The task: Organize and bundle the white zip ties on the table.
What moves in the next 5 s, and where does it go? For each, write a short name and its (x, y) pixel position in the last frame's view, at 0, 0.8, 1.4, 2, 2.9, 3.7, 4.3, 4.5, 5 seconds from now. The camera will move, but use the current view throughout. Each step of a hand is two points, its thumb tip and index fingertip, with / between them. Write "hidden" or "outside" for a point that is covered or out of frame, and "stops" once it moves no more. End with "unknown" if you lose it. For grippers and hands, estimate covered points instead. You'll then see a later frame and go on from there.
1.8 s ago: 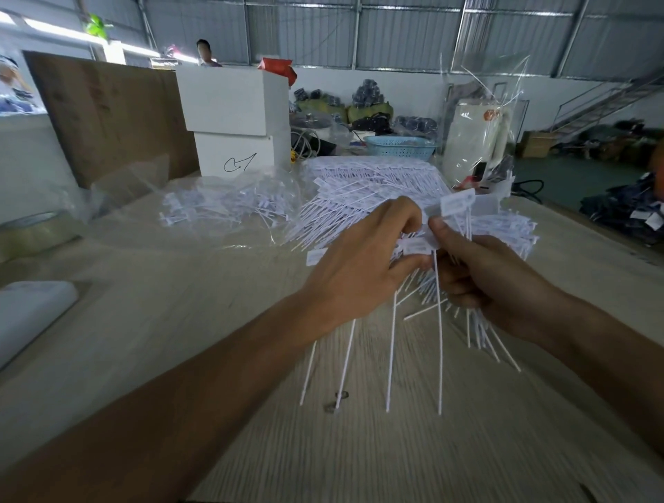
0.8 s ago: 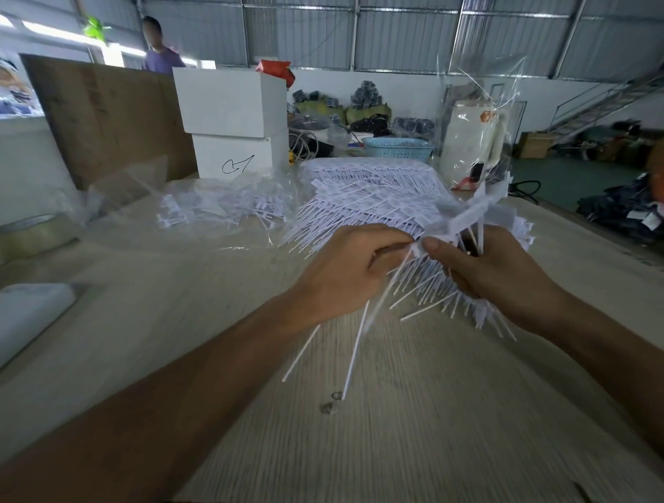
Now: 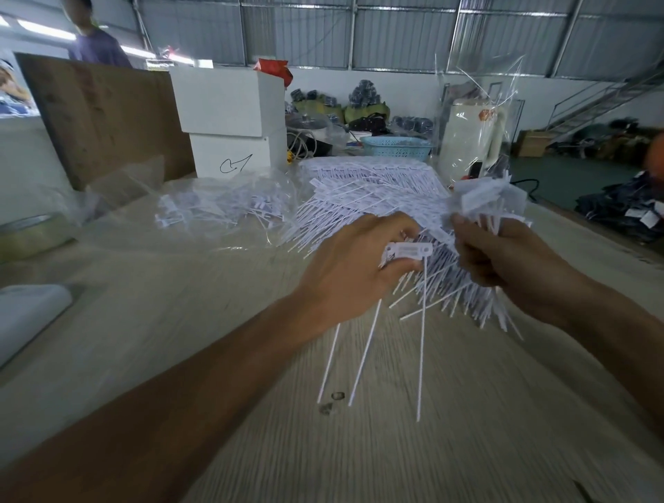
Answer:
short strip of white zip ties: (399, 254) (406, 247) (401, 247) (394, 251) (410, 245) (413, 250) (417, 249) hidden hidden
bundle of white zip ties: (488, 220) (468, 226) (463, 225) (465, 222) (469, 221) (460, 228) (456, 227) (458, 237) (458, 236)
left hand: (418, 261)/(415, 235) (398, 247)/(396, 242) (412, 253)/(409, 245) (415, 259)/(409, 242) (390, 242)/(394, 264) (408, 257)/(418, 226) (417, 254)/(425, 213) (417, 267)/(420, 218) (442, 292)/(430, 279)
right hand: (453, 216)/(482, 247) (426, 232)/(454, 265) (433, 221)/(452, 262) (433, 211)/(440, 252) (431, 225)/(449, 259) (428, 222)/(419, 254) (419, 235)/(427, 258) (431, 224)/(423, 243) (434, 219)/(422, 241)

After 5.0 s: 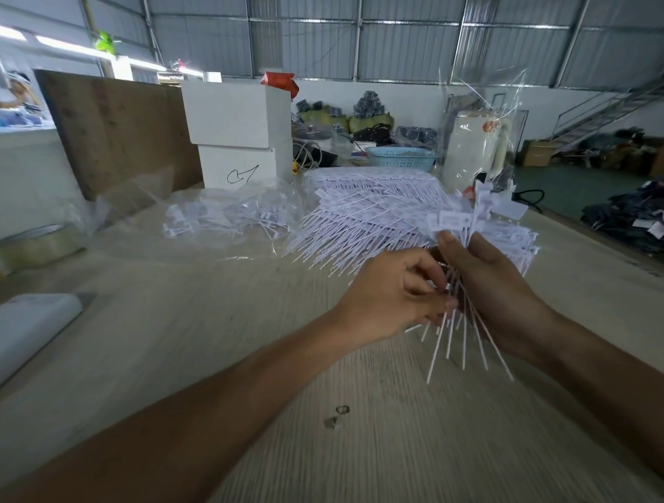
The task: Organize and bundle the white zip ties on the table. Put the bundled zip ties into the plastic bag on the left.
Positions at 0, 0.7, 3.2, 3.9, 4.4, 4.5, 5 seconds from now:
bundle of white zip ties: (465, 249) (482, 235) hidden hidden hidden hidden hidden
clear plastic bag of zip ties: (215, 215) (215, 215) (183, 214) (214, 218) stops
stack of white zip tie strips: (399, 228) (399, 228) (399, 228) (399, 228) (399, 228) (399, 228) (412, 254)
left hand: (450, 304)/(438, 291) (425, 260)/(423, 269) (218, 159)/(227, 154) (333, 257)/(348, 260) (352, 270)/(367, 259) (361, 242)/(368, 225) (379, 186)/(355, 178)
right hand: (441, 231)/(429, 253) (459, 222)/(427, 227) (210, 218)/(214, 202) (459, 261)/(466, 246) (467, 260)/(473, 242) (476, 240)/(494, 216) (456, 220)/(471, 220)

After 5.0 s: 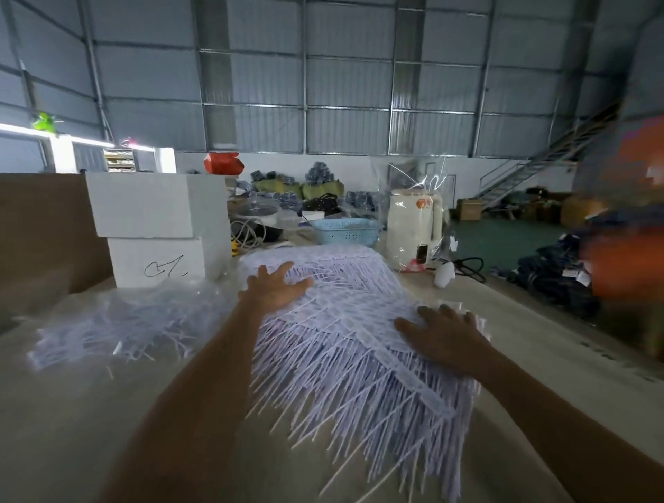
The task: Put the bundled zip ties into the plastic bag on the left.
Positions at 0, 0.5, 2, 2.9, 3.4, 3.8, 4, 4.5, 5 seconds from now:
stack of white zip tie strips: (358, 353) (379, 364) (335, 421) stops
long strip of white zip ties: hidden hidden (352, 298) (300, 210) (347, 227) (342, 149) (369, 251) (386, 218) (345, 336)
long strip of white zip ties: hidden hidden hidden (298, 200) (332, 206) (358, 238) (358, 247) (367, 205) (343, 336)
left hand: (314, 278)/(290, 266) (311, 299)/(293, 295) (308, 314)/(300, 325) (313, 280)/(285, 261) (256, 221)/(228, 221) (247, 162)/(168, 58) (276, 251)/(274, 195) (375, 220)/(360, 245) (360, 331)/(327, 346)
right hand: (399, 315)/(415, 309) (426, 326)/(432, 313) (397, 287)/(399, 279) (369, 197)/(373, 171) (452, 266)/(461, 227) (502, 299)/(507, 261) (505, 338)/(517, 297) (519, 242)/(556, 169) (479, 355)/(474, 348)

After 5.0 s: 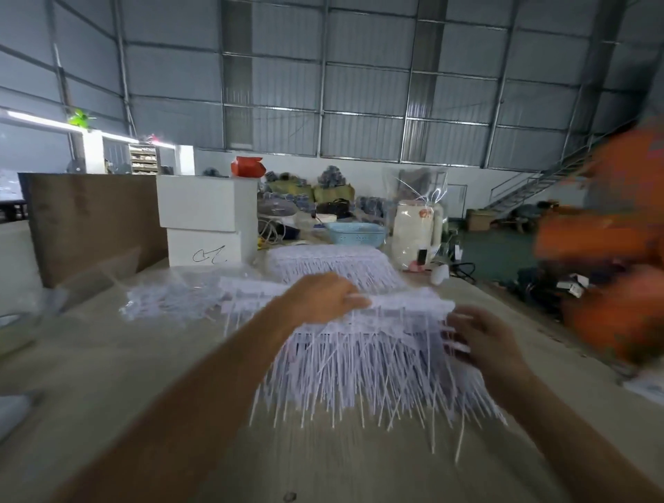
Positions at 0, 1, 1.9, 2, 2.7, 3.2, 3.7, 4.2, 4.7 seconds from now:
long strip of white zip ties: (358, 303) (311, 325) (285, 360) (289, 359) (291, 369) (289, 373) (273, 378) (290, 373) (292, 370)
long strip of white zip ties: (358, 296) (267, 360) stops
left hand: (369, 299)/(345, 310) (308, 310)/(304, 325) (321, 353)/(338, 336) (335, 357)/(346, 344) (355, 354)/(353, 353) (352, 359)/(355, 360) (365, 360)/(358, 342) (357, 361)/(357, 342) (359, 356)/(359, 339)
right hand: (448, 319)/(446, 315) (392, 314)/(379, 314) (371, 350)/(374, 363) (374, 348)/(377, 358) (374, 342)/(375, 360) (375, 348)/(375, 354) (379, 338)/(368, 352) (379, 333)/(373, 342) (403, 313)/(393, 331)

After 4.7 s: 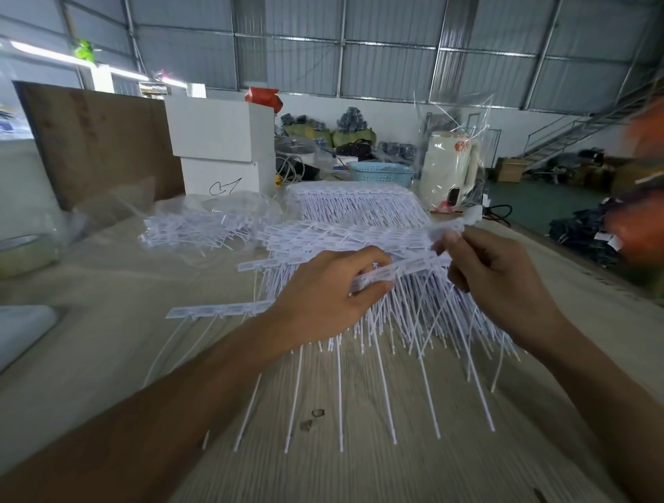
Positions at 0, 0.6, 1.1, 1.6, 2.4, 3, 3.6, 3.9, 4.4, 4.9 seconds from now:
long strip of white zip ties: (316, 294) (320, 290) (316, 297) (311, 297) (314, 292) (324, 288) (327, 284) (326, 286) (318, 294) (323, 292)
bundle of white zip ties: (454, 228) (435, 241) (434, 255) (449, 246) (443, 254) (451, 251) (449, 262) (445, 265) (442, 261) (503, 234)
left hand: (392, 280)/(391, 264) (388, 274)/(390, 275) (383, 272)/(394, 288) (402, 285)/(407, 268) (392, 269)/(406, 245) (382, 288)/(394, 259) (382, 275)/(392, 258) (378, 278)/(387, 281) (388, 286)/(397, 270) (395, 292)/(397, 264)
right hand: (448, 232)/(431, 255) (417, 264)/(422, 282) (414, 268)/(428, 294) (438, 242)/(444, 271) (425, 245)/(437, 299) (417, 247)/(412, 294) (415, 260)/(411, 299) (412, 264)/(411, 299) (423, 262)/(431, 295) (474, 225)/(451, 254)

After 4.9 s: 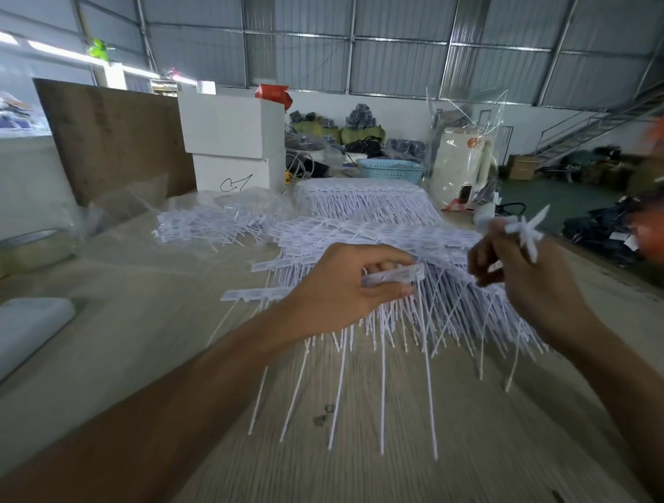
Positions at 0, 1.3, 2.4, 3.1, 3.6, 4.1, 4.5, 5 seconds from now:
long strip of white zip ties: (337, 287) (347, 280) (347, 291) (355, 283) (359, 275) (365, 271) stops
bundle of white zip ties: (524, 230) (458, 253) (525, 221) (486, 235) (473, 239) (463, 234) (467, 229) (463, 236)
left hand: (411, 288)/(413, 260) (397, 266)/(397, 274) (408, 303)/(413, 283) (410, 278)/(413, 261) (414, 275)/(409, 253) (402, 262)/(417, 252) (407, 272)/(404, 249) (398, 266)/(407, 263)
right hand: (494, 221)/(469, 251) (427, 258)/(445, 295) (497, 223)/(490, 255) (452, 245)/(429, 268) (442, 248)/(435, 280) (432, 264)/(432, 298) (437, 254)/(450, 287) (432, 259)/(453, 297)

